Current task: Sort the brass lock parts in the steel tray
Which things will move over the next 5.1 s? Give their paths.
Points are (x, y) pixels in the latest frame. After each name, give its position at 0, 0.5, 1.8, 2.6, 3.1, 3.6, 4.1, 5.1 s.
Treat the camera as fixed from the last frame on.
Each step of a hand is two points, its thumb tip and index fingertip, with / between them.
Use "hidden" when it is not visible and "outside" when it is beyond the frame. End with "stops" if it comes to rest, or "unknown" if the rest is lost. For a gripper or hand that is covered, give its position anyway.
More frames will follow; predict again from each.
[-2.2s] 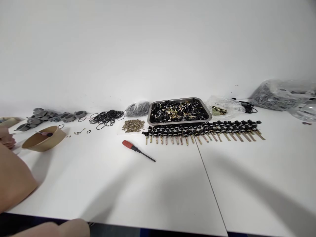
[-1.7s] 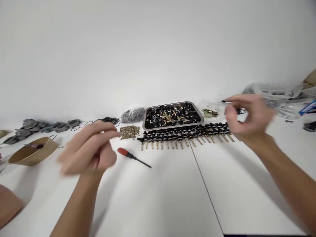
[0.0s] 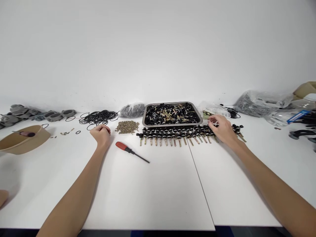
right hand: (210, 122)/(208, 121) (164, 114)/(163, 112) (164, 116)/(163, 113) (168, 116)/(164, 114) (168, 114)/(164, 113) (173, 108)/(169, 107) (184, 110)/(180, 109) (180, 103)/(177, 102)

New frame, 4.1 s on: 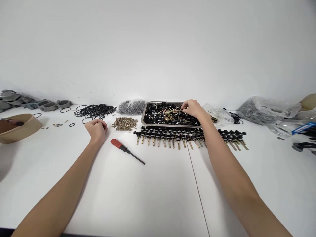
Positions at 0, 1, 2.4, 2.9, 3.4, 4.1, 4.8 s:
right hand: (185, 110)/(181, 109) (182, 102)/(179, 102) (174, 108)/(172, 110) (167, 116)/(165, 115) (166, 115)/(165, 117) (223, 112)/(227, 115) (184, 98)/(180, 98)

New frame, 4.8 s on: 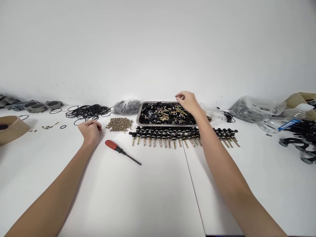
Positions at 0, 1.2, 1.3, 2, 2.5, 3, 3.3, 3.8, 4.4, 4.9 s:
right hand: (179, 98)/(175, 98) (183, 111)/(175, 110) (181, 108)/(176, 108) (194, 104)/(189, 101) (187, 103)/(186, 104) (186, 103)/(186, 106) (175, 102)/(173, 100) (167, 112)/(161, 111) (180, 106)/(175, 105) (165, 113)/(161, 111)

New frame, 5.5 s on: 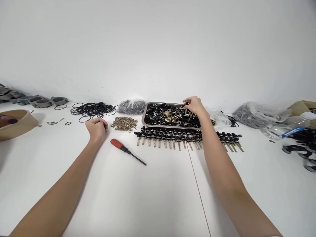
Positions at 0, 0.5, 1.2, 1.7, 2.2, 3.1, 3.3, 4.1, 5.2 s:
flat brass lock plate: hidden hidden hidden hidden hidden (172, 105) (198, 101) hidden hidden
right hand: (183, 106)/(181, 101) (175, 113)/(170, 114) (182, 103)/(183, 105) (208, 109)/(210, 112) (168, 112)/(168, 112) (174, 106)/(174, 107) (195, 102)/(198, 105) (170, 113)/(169, 111) (190, 102)/(190, 102)

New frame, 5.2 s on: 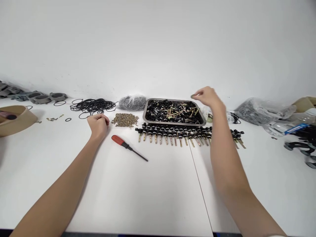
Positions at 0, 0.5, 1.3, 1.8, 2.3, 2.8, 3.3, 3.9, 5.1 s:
right hand: (192, 98)/(192, 98) (192, 100)/(189, 100) (171, 115)/(171, 115) (174, 118)/(171, 118) (173, 118)/(171, 118) (184, 104)/(185, 104) (212, 107)/(211, 108) (175, 111)/(170, 109) (172, 109)/(173, 106)

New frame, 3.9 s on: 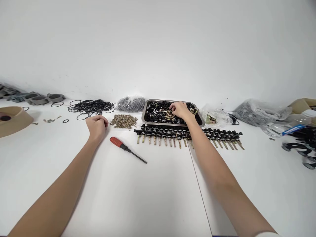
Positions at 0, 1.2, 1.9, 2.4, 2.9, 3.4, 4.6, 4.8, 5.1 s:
right hand: (174, 112)/(169, 110) (171, 111)/(173, 108) (174, 111)/(173, 108) (174, 113)/(173, 112) (173, 112)/(173, 109) (173, 112)/(172, 109) (176, 110)/(175, 111) (177, 107)/(176, 108) (172, 109)/(171, 110)

